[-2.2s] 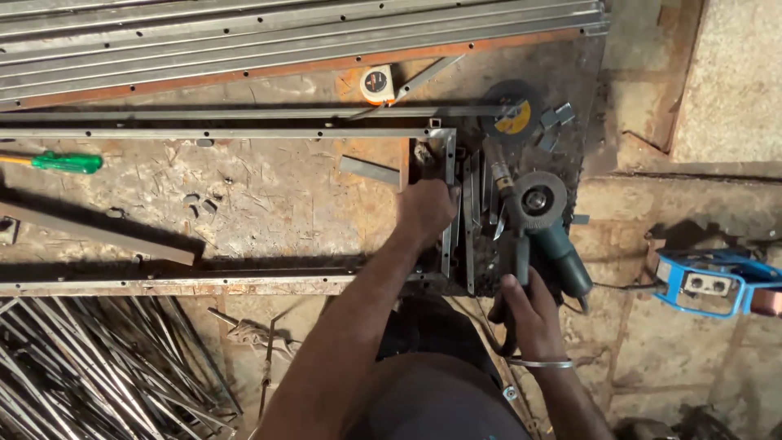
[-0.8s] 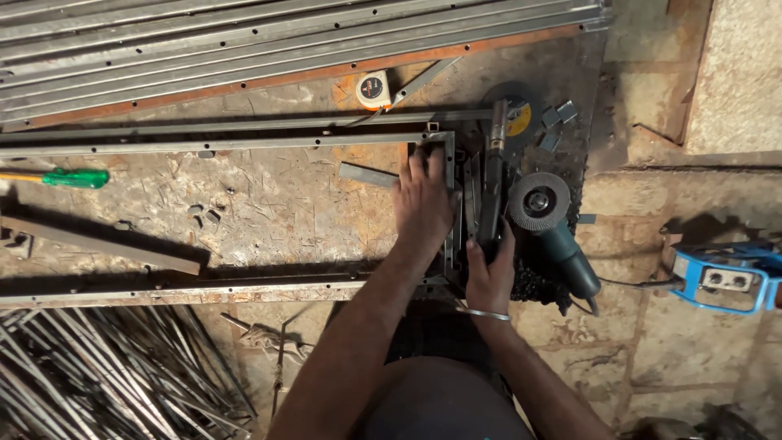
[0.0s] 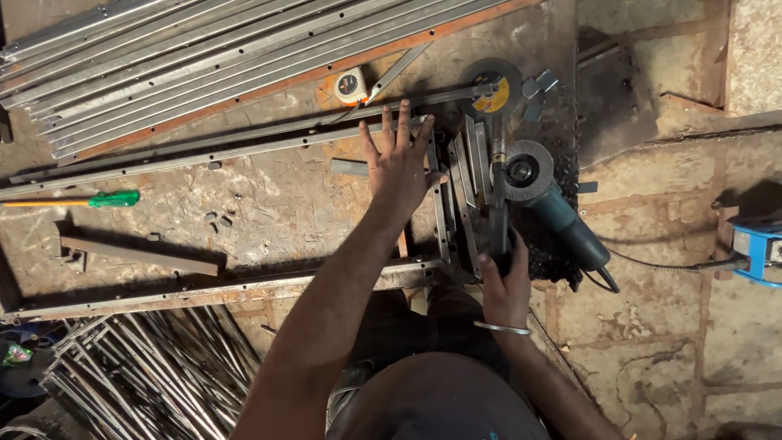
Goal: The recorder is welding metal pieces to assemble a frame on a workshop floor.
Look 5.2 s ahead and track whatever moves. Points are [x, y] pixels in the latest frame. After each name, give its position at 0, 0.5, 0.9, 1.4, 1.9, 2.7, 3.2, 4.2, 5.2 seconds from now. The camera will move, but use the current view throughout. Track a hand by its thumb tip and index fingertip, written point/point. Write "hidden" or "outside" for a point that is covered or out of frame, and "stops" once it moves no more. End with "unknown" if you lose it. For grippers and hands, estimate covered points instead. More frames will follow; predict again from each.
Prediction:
black MIG welding torch: [499, 210] [501, 211] [503, 199] [471, 184] [467, 180] [468, 181] [468, 187] [483, 190] [527, 336]
left hand: [443, 179]/[431, 114] [447, 178]/[425, 110] [439, 181]/[418, 189] [428, 188]/[431, 198] [430, 181]/[430, 194] [439, 179]/[434, 191] [434, 173]/[430, 196] [441, 167]/[434, 182] [470, 235]/[497, 199]
right hand: [484, 254]/[513, 230] [488, 259]/[512, 232] [497, 245]/[500, 236] [475, 209]/[472, 209] [471, 207]/[466, 212] [473, 205]/[470, 205] [472, 210]/[471, 213] [485, 221]/[483, 222] [512, 365]/[501, 362]

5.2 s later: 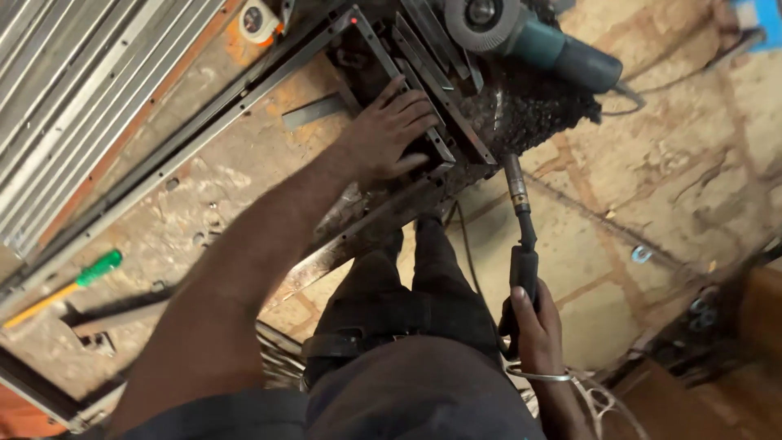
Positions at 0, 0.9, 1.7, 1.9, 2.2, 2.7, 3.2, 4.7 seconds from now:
black MIG welding torch: [525, 247] [556, 217] [525, 199] [538, 180] [524, 163] [512, 159] [508, 159] [473, 245]
left hand: [424, 168]/[433, 114] [439, 155]/[441, 122] [455, 151]/[443, 115] [455, 145]/[437, 114] [446, 143]/[446, 114] [445, 142]/[446, 113] [443, 139]/[445, 114] [434, 135]/[445, 115]
right hand: [519, 286]/[511, 285] [535, 237]/[525, 246] [498, 234]/[525, 224] [489, 201]/[525, 206] [469, 166]/[510, 189] [458, 159]/[500, 185] [463, 158]/[497, 185] [472, 265]/[469, 283]

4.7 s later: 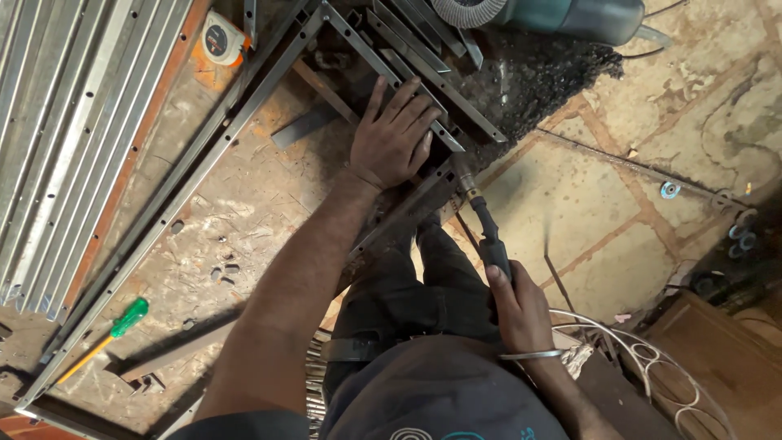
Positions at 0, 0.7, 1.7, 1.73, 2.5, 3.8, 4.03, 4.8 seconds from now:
black MIG welding torch: [491, 241] [489, 236] [507, 236] [507, 236] [492, 238] [494, 234] stops
left hand: [427, 133]/[433, 109] [430, 136]/[434, 107] [425, 131]/[429, 104] [425, 131]/[428, 104] [481, 242]/[441, 214] [482, 240]/[441, 211] stops

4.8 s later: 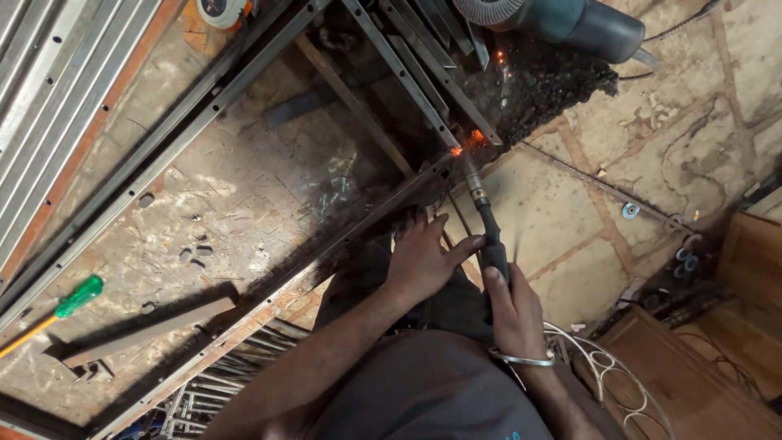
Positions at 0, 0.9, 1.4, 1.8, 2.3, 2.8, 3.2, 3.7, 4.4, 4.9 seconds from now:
black MIG welding torch: [492, 243] [495, 240] [497, 240] [497, 239] [496, 240] [494, 239] [494, 241] [495, 239] [355, 326] [257, 411]
left hand: [481, 245]/[440, 217] [485, 243]/[444, 212] [486, 242]/[446, 214] [487, 240]/[447, 212] [484, 244]/[445, 213] [483, 240]/[446, 215] [480, 243]/[443, 215] [475, 243]/[439, 221] outside/[262, 411] outside
right hand: [493, 267]/[491, 279] [495, 265]/[492, 277] [498, 265]/[495, 274] [497, 264]/[490, 275] [495, 267]/[494, 271] [495, 264]/[490, 267] [495, 265]/[494, 267] [495, 264]/[496, 278] [380, 353]/[395, 353] [270, 434]/[293, 424]

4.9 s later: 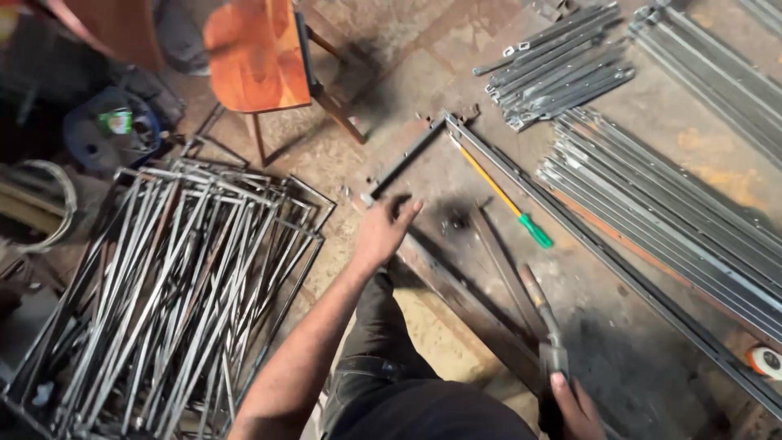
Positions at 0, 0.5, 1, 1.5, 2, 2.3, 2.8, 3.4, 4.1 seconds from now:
black MIG welding torch: [552, 346] [496, 264] [480, 209] [471, 180] [470, 180] [470, 182] [476, 183] [473, 180] [475, 177]
left hand: [417, 205]/[405, 196] [416, 157]/[426, 114] [420, 156]/[425, 119] [421, 175]/[400, 191] [423, 173]/[408, 175] [422, 175]/[409, 177] [423, 172]/[409, 173] [422, 165]/[410, 170] [387, 125]/[375, 124]
right hand: [557, 373]/[549, 381] [498, 287]/[489, 297] [476, 226]/[472, 244] [468, 191]/[463, 212] [468, 190]/[461, 213] [467, 191]/[461, 212] [474, 194]/[469, 220] [470, 189]/[462, 221] [474, 195]/[467, 213]

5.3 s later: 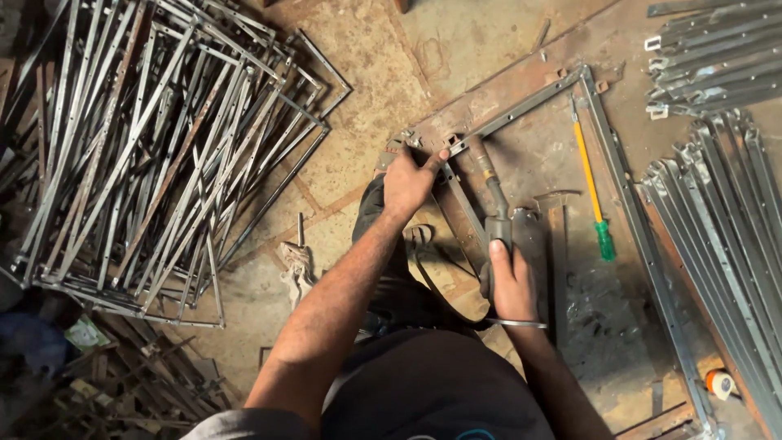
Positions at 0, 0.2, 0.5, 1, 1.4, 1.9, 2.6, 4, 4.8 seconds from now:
black MIG welding torch: [499, 221] [516, 227] [515, 232] [494, 222] [498, 234] [479, 231] [472, 226] [463, 238] [469, 248]
left hand: [444, 155]/[407, 152] [441, 152]/[409, 145] [443, 147]/[408, 140] [431, 149]/[377, 131] [457, 137]/[442, 77] [458, 149]/[454, 117] [462, 151]/[457, 120] [325, 168]/[310, 166] [454, 238]/[434, 215]
right hand: [495, 247]/[489, 253] [512, 252]/[506, 248] [513, 256]/[503, 249] [495, 247]/[490, 249] [494, 255]/[486, 267] [478, 255]/[475, 267] [470, 246]/[471, 265] [466, 258]/[471, 261] [472, 270]/[471, 282]

